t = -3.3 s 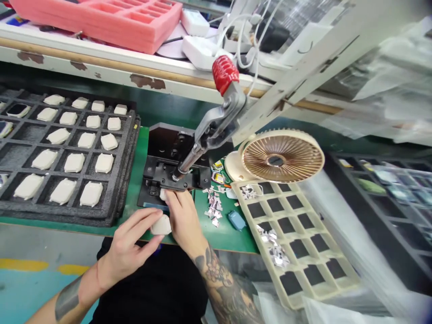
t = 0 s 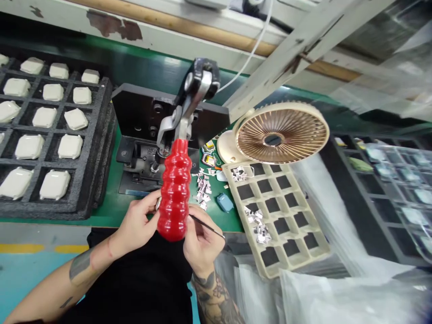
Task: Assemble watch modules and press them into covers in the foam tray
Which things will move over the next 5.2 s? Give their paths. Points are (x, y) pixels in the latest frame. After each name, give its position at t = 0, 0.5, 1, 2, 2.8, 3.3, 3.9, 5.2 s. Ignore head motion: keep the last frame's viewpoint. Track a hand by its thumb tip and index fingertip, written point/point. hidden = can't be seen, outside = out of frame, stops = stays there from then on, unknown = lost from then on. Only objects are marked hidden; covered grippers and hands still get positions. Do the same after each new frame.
black tweezers: (205, 225) (204, 215) (206, 210) (210, 188) (182, 196) stops
watch module with yellow battery: (159, 203) (160, 202) (156, 200) (161, 203) (161, 209) (161, 210) (159, 212) (171, 215)
left hand: (166, 209)/(171, 192) (165, 205)/(167, 188) (166, 204)/(167, 186) (162, 207)/(162, 199) (163, 212)/(165, 203) (163, 214)/(166, 204) (161, 215)/(162, 206) (173, 220)/(170, 224)
right hand: (186, 215)/(183, 209) (191, 212)/(185, 208) (198, 208)/(193, 202) (206, 187)/(199, 175) (254, 215)/(249, 216) (257, 216)/(251, 211) (280, 216)/(273, 215) (176, 212)/(173, 212)

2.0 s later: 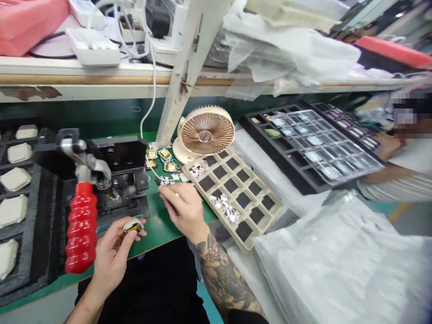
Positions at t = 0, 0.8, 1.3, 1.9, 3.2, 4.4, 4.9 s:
black tweezers: (171, 193) (156, 211) stops
watch module with yellow battery: (133, 226) (133, 232) (134, 233) (134, 236) (144, 234) hidden hidden
left hand: (133, 230)/(134, 221) (135, 235)/(136, 224) (136, 237)/(138, 225) (136, 239)/(136, 228) (148, 238)/(147, 243) unknown
right hand: (164, 195)/(155, 188) (218, 201)/(214, 204) (219, 201)/(214, 199) (229, 195)/(226, 196) (145, 229)/(141, 231) (284, 272)/(290, 254) (426, 294)/outside

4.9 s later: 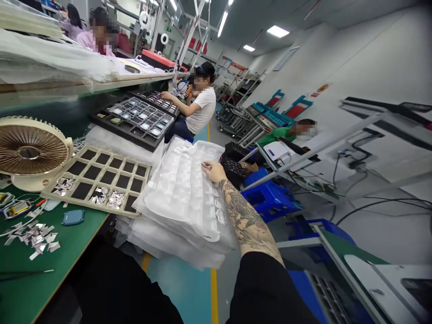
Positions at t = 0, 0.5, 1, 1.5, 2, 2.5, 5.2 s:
white watch back cover: (205, 167) (175, 182) outside outside outside outside hidden
right hand: (202, 164)/(205, 161) (175, 186)/(173, 176) outside outside outside unknown

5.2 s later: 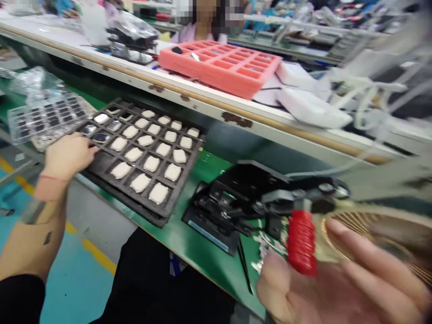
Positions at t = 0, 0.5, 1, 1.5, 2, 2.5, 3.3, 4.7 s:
black tweezers: (244, 265) (266, 281) (297, 304) (276, 285) (266, 277) (260, 273) outside outside
watch module with yellow battery: hidden hidden (193, 258) (253, 272) (239, 261) (226, 251) (223, 256) (222, 253)

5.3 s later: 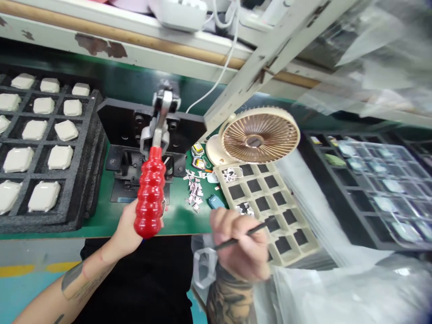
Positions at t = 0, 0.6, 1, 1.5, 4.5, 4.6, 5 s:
black tweezers: (242, 236) (183, 203) (175, 201) stops
watch module with yellow battery: (156, 207) (159, 209) (160, 211) (161, 213) hidden (165, 214) (171, 223)
white watch back cover: hidden hidden hidden hidden outside outside (171, 220)
left hand: (161, 207)/(163, 194) (161, 209)/(162, 203) (162, 211)/(159, 204) (163, 214)/(161, 206) unknown
right hand: (241, 229)/(232, 235) (187, 200)/(177, 191) (226, 199)/(220, 190) (244, 212)/(241, 205) outside outside (173, 229)/(174, 223)

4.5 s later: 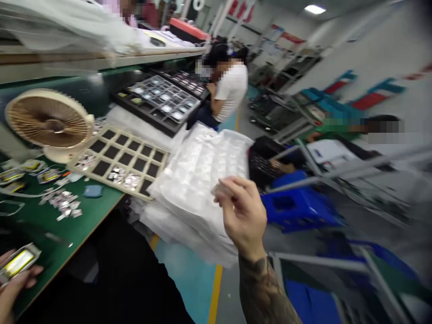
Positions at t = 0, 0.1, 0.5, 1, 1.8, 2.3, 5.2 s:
black tweezers: (54, 238) (54, 238) (54, 238) (54, 238) (54, 238) (54, 238) (49, 221)
watch module with yellow battery: hidden (31, 256) (23, 261) (30, 256) outside outside hidden
white watch back cover: (219, 190) (152, 207) (21, 259) (28, 254) outside outside hidden
right hand: (221, 195)/(218, 185) (155, 215)/(150, 211) (30, 263)/(2, 265) (29, 261)/(7, 245) outside unknown

